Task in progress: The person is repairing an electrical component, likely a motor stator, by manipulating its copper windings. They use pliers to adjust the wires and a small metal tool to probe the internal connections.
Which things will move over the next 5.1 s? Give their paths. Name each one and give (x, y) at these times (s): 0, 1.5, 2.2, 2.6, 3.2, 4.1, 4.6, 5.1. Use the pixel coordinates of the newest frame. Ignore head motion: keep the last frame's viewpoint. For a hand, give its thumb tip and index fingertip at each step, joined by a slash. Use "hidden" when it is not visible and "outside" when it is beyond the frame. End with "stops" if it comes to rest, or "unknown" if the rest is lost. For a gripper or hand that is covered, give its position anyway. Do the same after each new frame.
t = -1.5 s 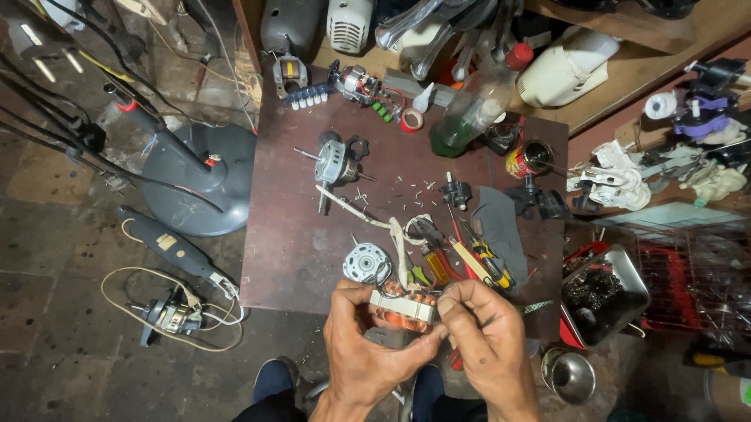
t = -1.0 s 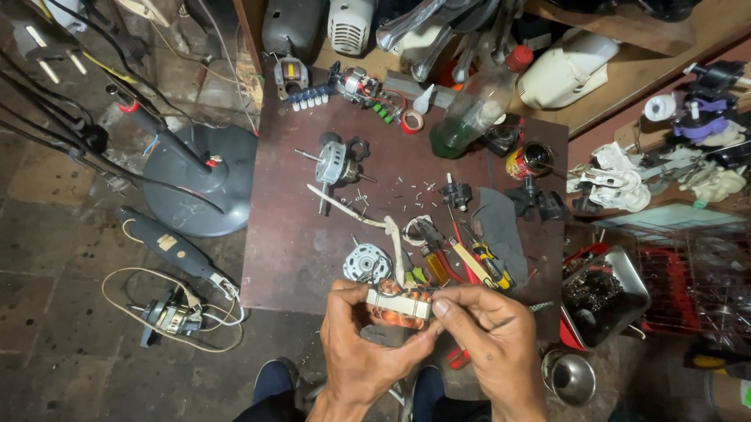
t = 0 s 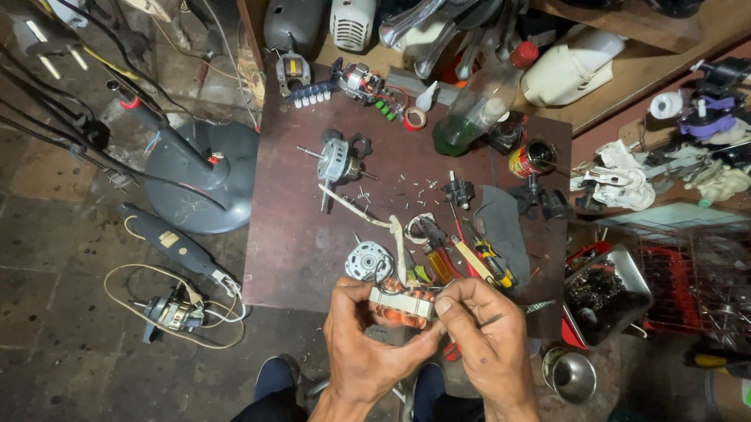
motor stator with copper windings and white lead: (401, 306) (415, 308) (425, 316) (426, 319) (418, 309) (417, 311) (414, 313) (405, 302)
small thin metal probe tool: hidden (474, 315) (478, 320) (482, 323) (482, 316) (490, 333) (487, 340) (477, 328)
left hand: (438, 328)/(374, 297) (434, 331)/(393, 295) (438, 338)/(407, 301) (439, 347)/(400, 303) (445, 339)/(389, 294) (435, 335)/(397, 288) (436, 339)/(400, 287) (437, 321)/(382, 289)
right hand: (443, 302)/(439, 307) (456, 296)/(448, 294) (457, 297)/(455, 290) (459, 301)/(455, 290) (457, 295)/(466, 290) (456, 314)/(470, 312) (449, 325)/(457, 319) (441, 311)/(444, 299)

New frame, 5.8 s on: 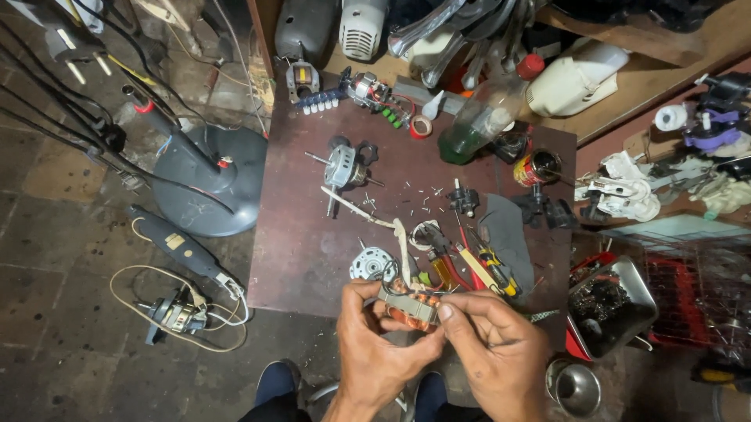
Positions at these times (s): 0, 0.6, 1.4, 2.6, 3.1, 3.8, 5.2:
motor stator with copper windings and white lead: (410, 307) (411, 306) (411, 307) (414, 307) (406, 306) (407, 309) (432, 330)
small thin metal probe tool: (477, 328) (473, 323) (470, 321) (473, 323) (474, 327) (476, 327) (491, 341)
left hand: (443, 327)/(390, 297) (445, 329)/(391, 300) (441, 328)/(391, 299) (441, 333)/(388, 295) (437, 329)/(383, 295) (439, 331)/(384, 296) (435, 349)/(427, 300)
right hand: (448, 311)/(442, 301) (451, 304)/(447, 308) (450, 306)/(449, 312) (456, 301)/(451, 301) (446, 305)/(447, 297) (449, 310)/(447, 314) (469, 321)/(459, 318)

